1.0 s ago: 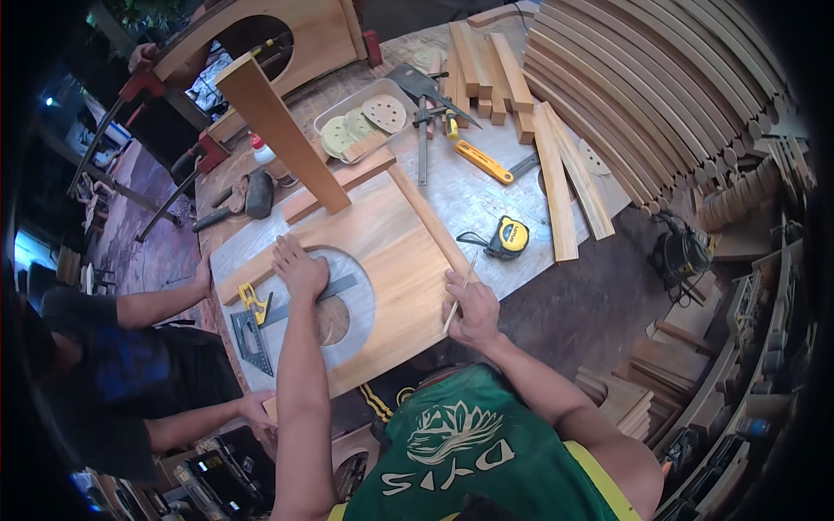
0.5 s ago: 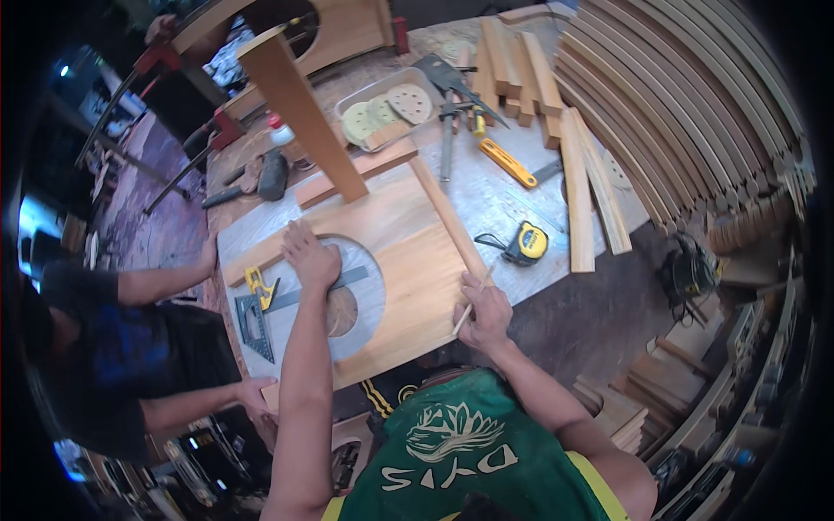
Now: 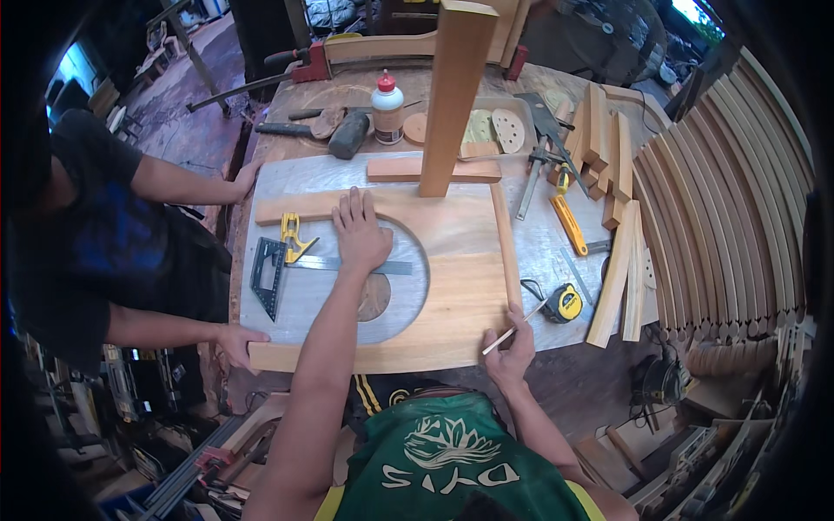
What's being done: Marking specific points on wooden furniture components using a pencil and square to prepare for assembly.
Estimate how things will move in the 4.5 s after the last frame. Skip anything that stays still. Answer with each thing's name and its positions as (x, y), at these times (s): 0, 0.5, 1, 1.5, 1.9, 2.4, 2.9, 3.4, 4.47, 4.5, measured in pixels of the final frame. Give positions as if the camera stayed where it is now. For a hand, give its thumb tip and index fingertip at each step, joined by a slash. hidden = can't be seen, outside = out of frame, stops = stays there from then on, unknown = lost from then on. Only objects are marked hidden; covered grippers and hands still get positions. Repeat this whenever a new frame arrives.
light wooden pencil: (506, 336) (507, 300) (481, 187) (459, 187) (453, 188) stops
left hand: (383, 227)/(363, 190) (384, 225)/(366, 189) (414, 206)/(411, 183) (426, 206)/(416, 180) (425, 201)/(417, 181) (426, 201)/(417, 182) (425, 201)/(418, 182) (426, 201)/(418, 182) stops
right hand: (491, 329)/(509, 313) (490, 293)/(510, 269) (462, 187)/(481, 164) (445, 190)/(459, 166) (445, 194)/(458, 167) (447, 194)/(458, 165) stops

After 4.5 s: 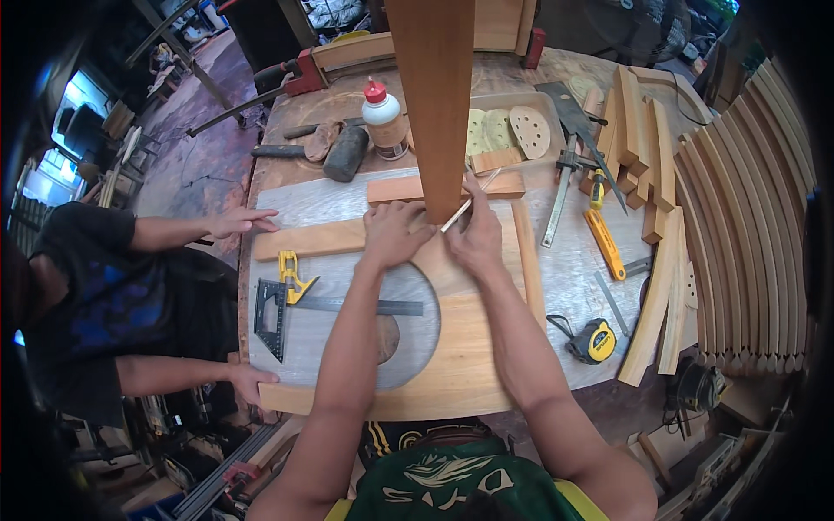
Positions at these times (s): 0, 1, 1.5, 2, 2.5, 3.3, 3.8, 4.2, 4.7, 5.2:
light wooden pencil: (461, 210) (467, 208) (488, 205) (481, 205) (484, 204) (480, 205) (480, 205) (480, 205) (493, 203) (492, 204)
left hand: (432, 228)/(421, 203) (428, 253)/(398, 215) (437, 250)/(409, 217) unknown
right hand: (456, 220)/(471, 175) (471, 220)/(474, 176) (482, 218)/(484, 180) stops

